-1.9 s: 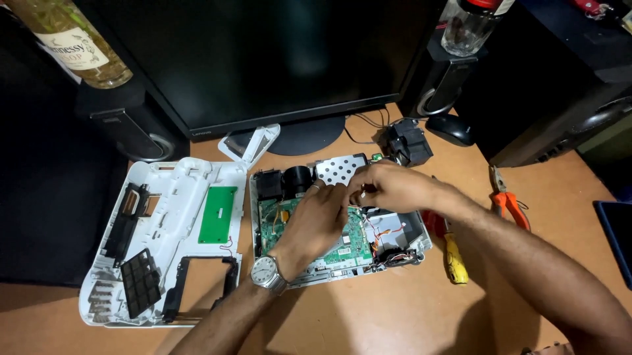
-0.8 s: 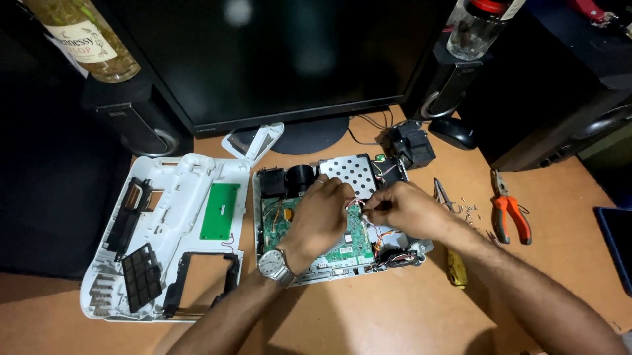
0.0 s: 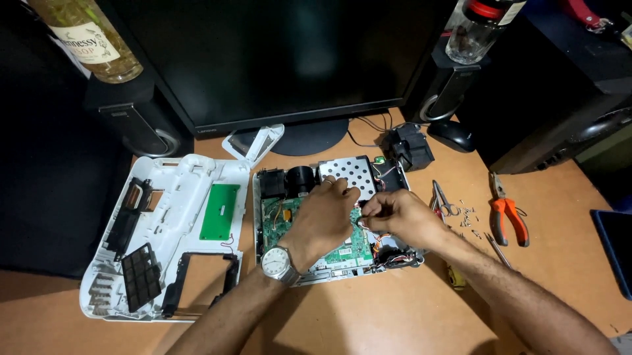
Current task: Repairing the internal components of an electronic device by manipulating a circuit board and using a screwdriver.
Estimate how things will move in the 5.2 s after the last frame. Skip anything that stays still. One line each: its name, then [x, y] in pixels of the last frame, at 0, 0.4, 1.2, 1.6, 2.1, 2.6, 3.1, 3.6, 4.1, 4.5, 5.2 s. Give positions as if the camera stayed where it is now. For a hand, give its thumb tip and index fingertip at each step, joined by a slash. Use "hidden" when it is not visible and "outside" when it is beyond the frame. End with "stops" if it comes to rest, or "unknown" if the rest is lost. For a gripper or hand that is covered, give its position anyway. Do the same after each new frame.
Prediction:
small metal scissors: [445, 202] [445, 202] [445, 202] [445, 202] [445, 202] [445, 202] [450, 192] [446, 198] [441, 195] [386, 207] [377, 208]
left hand: [336, 214]/[348, 213] [339, 206]/[349, 205] [332, 204]/[345, 206] [337, 202]/[344, 209] [336, 204]/[343, 208] [331, 206]/[344, 196] [339, 211]/[338, 212] [342, 205]/[342, 209] stops
right hand: [363, 227]/[360, 220] [362, 227]/[360, 220] [365, 228]/[361, 219] [366, 227]/[361, 218] [402, 197]/[396, 191] [388, 219]/[378, 212] [456, 197]/[451, 194] [442, 198]/[445, 195] [443, 200]/[439, 198] [395, 221]/[393, 214] [380, 223]/[385, 217]

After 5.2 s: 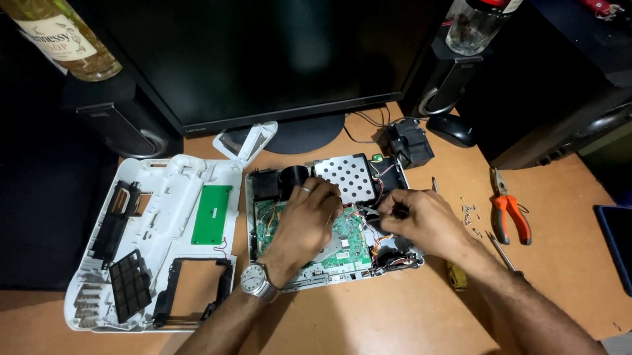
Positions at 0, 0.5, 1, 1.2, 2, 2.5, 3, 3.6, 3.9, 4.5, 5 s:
small metal scissors: [376, 212] [375, 212] [372, 209] [372, 209] [369, 205] [371, 204] [373, 211] [373, 211] [372, 210] [446, 204] [469, 226]
left hand: [340, 204]/[338, 211] [340, 205]/[338, 212] [339, 205]/[338, 211] [339, 205]/[340, 211] [341, 207]/[339, 213] [344, 210]/[337, 213] [347, 205]/[338, 214] [349, 202]/[336, 213] [343, 202]/[334, 209] [338, 218]/[341, 211] [291, 246]/[294, 226]
right hand: [380, 225]/[384, 219] [377, 226]/[382, 219] [381, 216]/[386, 212] [384, 214]/[387, 211] [379, 211]/[386, 209] [378, 211]/[388, 206] [375, 224]/[386, 219] [387, 215]/[383, 215] [383, 217]/[381, 216] [451, 210]/[450, 199] [455, 218]/[459, 222]

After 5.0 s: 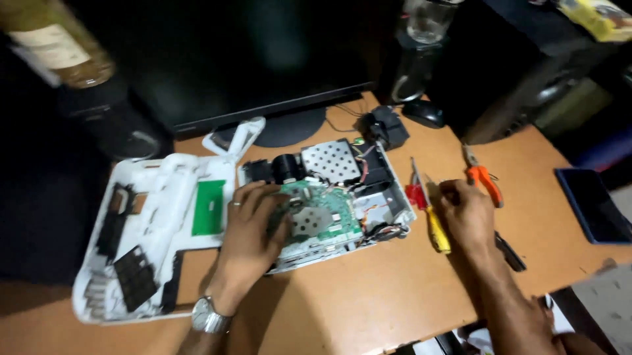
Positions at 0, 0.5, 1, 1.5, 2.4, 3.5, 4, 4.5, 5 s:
small metal scissors: [445, 193] [419, 167] [429, 176] stops
yellow-handled screwdriver: [436, 227] [436, 227] [436, 227] [443, 229] [472, 224] [446, 205] [437, 204] [441, 187] [382, 195]
left hand: [287, 217]/[288, 200] [295, 214]/[264, 180] [297, 218]/[275, 187] [337, 252]/[332, 226] [343, 255]/[328, 220] [341, 254]/[326, 224] [331, 250]/[314, 223] [260, 218]/[247, 197] [265, 219]/[240, 193]
right hand: [433, 187]/[437, 192] [426, 180]/[421, 169] [444, 204]/[441, 192] [458, 241]/[452, 236] [473, 234]/[479, 226] [445, 215]/[451, 208] [439, 215]/[446, 207] [447, 210]/[444, 197] [363, 239]/[367, 216]

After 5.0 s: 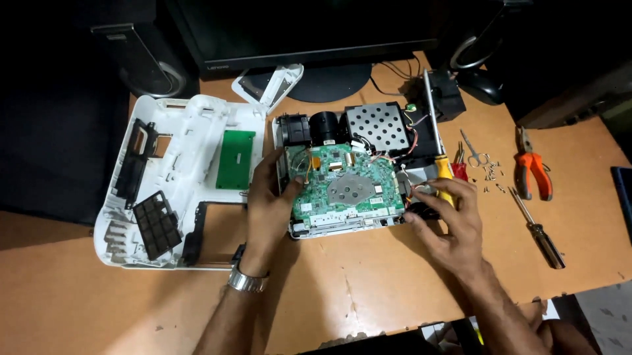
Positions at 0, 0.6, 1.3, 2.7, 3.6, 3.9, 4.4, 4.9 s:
yellow-handled screwdriver: [443, 171] [430, 179] [434, 178] [620, 202] outside [631, 189] [601, 185] [556, 169]
left hand: [304, 179]/[279, 147] [303, 177]/[278, 148] [299, 179]/[280, 147] [319, 183]/[303, 157] [425, 223]/[424, 201] [430, 205]/[422, 179] [416, 200]/[416, 196] [402, 206]/[396, 209]
right hand: [405, 215]/[416, 191] [400, 220]/[400, 213] [400, 222]/[404, 209] [629, 194]/outside outside outside [626, 174]/outside [507, 190]/[534, 137]

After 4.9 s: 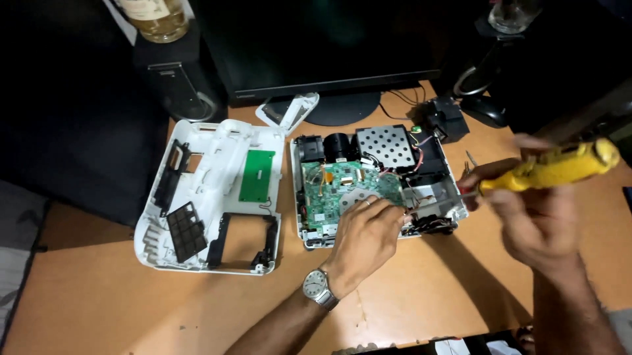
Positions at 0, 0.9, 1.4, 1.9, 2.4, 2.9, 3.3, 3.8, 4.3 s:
yellow-handled screwdriver: [533, 175] [317, 88] [310, 95] [302, 100] [300, 99] [306, 96] [309, 98] [306, 99] [297, 99]
left hand: [405, 215]/[400, 219] [286, 168]/[304, 155] [287, 168]/[304, 155] [293, 163]/[303, 157] [299, 158]/[304, 159] stops
right hand: [495, 195]/[514, 148] [298, 120]/[309, 119] [298, 124]/[307, 124] [291, 127]/[297, 128] [291, 129]/[299, 128] [294, 128]/[301, 126] [289, 129]/[305, 124] [285, 130]/[298, 123] [287, 104]/[276, 72]

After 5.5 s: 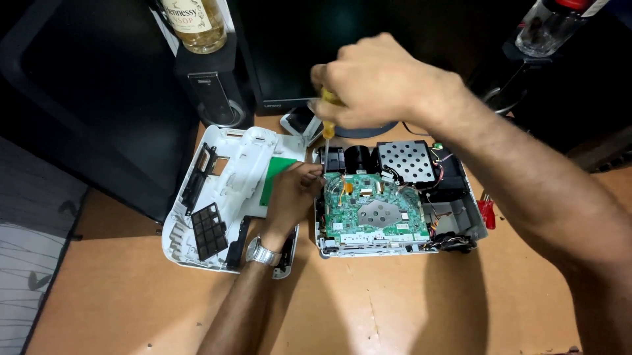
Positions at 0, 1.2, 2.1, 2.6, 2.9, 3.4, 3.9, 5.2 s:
yellow-handled screwdriver: [329, 116] [328, 123] [597, 155] outside outside outside outside [591, 266]
left hand: [324, 180]/[325, 169] [325, 182]/[326, 171] [331, 180]/[340, 165] [383, 227]/[392, 221] [372, 230]/[389, 221] [382, 228]/[402, 219] [381, 231]/[399, 223] [447, 261]/[442, 238]
right hand: [315, 103]/[333, 90] [298, 119]/[344, 91] [613, 161]/outside outside outside outside outside [617, 258]/outside

